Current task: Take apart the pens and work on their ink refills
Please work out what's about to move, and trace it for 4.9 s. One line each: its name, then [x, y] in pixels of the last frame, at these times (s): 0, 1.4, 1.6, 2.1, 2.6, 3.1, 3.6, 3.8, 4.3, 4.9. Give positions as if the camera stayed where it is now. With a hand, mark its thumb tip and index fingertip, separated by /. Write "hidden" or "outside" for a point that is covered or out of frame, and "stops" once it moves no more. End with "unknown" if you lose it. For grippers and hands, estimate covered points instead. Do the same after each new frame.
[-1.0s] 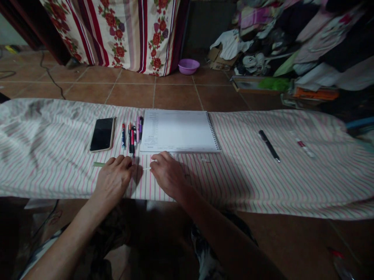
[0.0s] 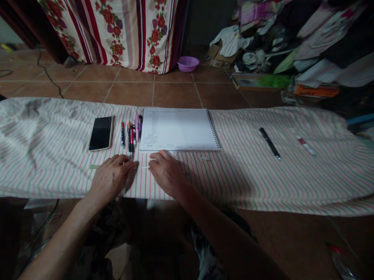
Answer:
light blue pen with green end: [111, 166] [111, 167] [111, 166] [108, 167] [96, 167] [106, 168] [105, 168] [108, 169] [113, 170] [120, 168]
left hand: [132, 167]/[137, 164] [131, 167]/[136, 164] [130, 167]/[134, 165] [128, 168]/[132, 165] [119, 167]/[123, 161] [125, 168]/[128, 164] [126, 168]/[129, 166] [127, 168]/[130, 164] [130, 170]/[134, 163] [138, 169]/[138, 162]
right hand: [152, 167]/[151, 169] [140, 173]/[141, 167] [137, 173]/[138, 167] [136, 169]/[136, 167] [138, 167]/[138, 167] [138, 166]/[138, 166] [139, 167]/[139, 166] [139, 167]/[139, 166] [139, 166]/[140, 166] [145, 165]/[146, 165]

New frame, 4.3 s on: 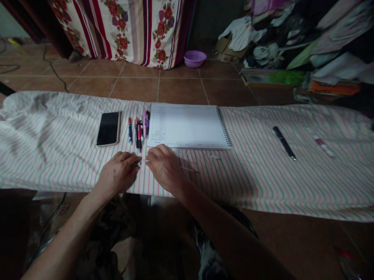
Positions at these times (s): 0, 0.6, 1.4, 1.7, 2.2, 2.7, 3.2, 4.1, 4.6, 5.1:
light blue pen with green end: [122, 166] [129, 165] [129, 164] [120, 166] [129, 164] [133, 165] [133, 165] [134, 167] [134, 166] [128, 165]
left hand: [138, 166]/[142, 159] [147, 166]/[147, 159] [143, 163]/[144, 157] [131, 167]/[135, 162] [139, 163]/[142, 159] [142, 164]/[145, 160] [142, 164]/[145, 161] [143, 165]/[146, 162] [142, 165]/[145, 162] [139, 161]/[141, 158]
right hand: [147, 163]/[148, 163] [153, 162]/[154, 162] [152, 160]/[152, 160] [153, 161]/[154, 160] [157, 158]/[157, 158] [158, 160]/[158, 159] [157, 160]/[157, 160] [154, 162]/[151, 159] [153, 161]/[153, 161] [154, 159]/[153, 158]

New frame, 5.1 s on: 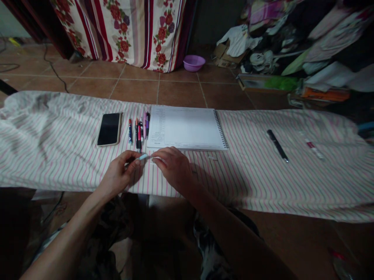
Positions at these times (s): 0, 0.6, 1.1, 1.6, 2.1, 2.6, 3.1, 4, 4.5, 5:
light blue pen with green end: [129, 164] [127, 163] [131, 163] [136, 163] [136, 163] [136, 164] [137, 164] [136, 164] [134, 163] [140, 166]
left hand: [140, 160]/[141, 158] [137, 160]/[138, 158] [138, 161]/[141, 158] [142, 163]/[145, 159] [143, 163]/[146, 160] [144, 164]/[147, 160] [143, 165]/[147, 161] [144, 165]/[147, 160] [144, 159]/[146, 160] [149, 165]/[151, 162]
right hand: [154, 159]/[152, 158] [156, 165]/[157, 167] [157, 158]/[157, 159] [159, 158]/[157, 157] [158, 159]/[155, 159] [157, 160]/[153, 160] [155, 161]/[152, 160] [154, 162]/[149, 159] [155, 160]/[151, 156] [178, 157]/[174, 156]

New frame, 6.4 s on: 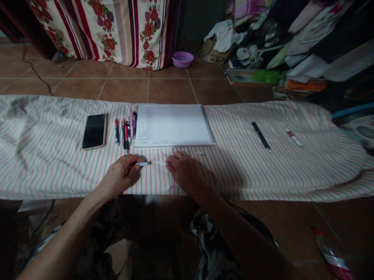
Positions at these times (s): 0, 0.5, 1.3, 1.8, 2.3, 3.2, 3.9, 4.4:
light blue pen with green end: [132, 165] [133, 164] [133, 164] [134, 164] [141, 167] [137, 165] [140, 167] [143, 166]
left hand: [139, 165]/[143, 162] [140, 165]/[144, 162] [141, 164]/[145, 161] [142, 165]/[147, 162] [146, 168]/[151, 165] [144, 165]/[147, 161] [147, 168]/[152, 164] [154, 168]/[156, 162]
right hand: [168, 165]/[169, 166] [167, 164]/[167, 165] [166, 163]/[164, 165] [164, 164]/[163, 167] [159, 168]/[157, 162] [169, 163]/[166, 154] [166, 163]/[162, 162] [168, 162]/[163, 159]

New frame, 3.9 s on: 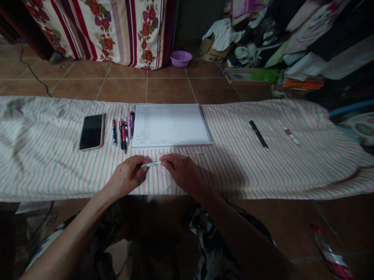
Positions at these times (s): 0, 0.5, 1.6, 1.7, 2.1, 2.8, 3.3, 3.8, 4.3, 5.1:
light blue pen with green end: [137, 167] [140, 166] [146, 164] [147, 163] [148, 164] stops
thin white ink refill: [157, 163] [158, 162] [176, 159] [176, 158] [175, 159] [174, 159] stops
left hand: [144, 168]/[149, 164] [151, 168]/[154, 162] [159, 164]/[160, 160] [159, 164]/[160, 160] [162, 165]/[162, 162] [162, 164]/[161, 162] [162, 165]/[163, 162] stops
right hand: [163, 163]/[160, 162] [165, 162]/[160, 159] [185, 160]/[182, 158] [181, 160]/[178, 158] [179, 161]/[177, 161] [178, 161]/[175, 160] [177, 162]/[174, 162] stops

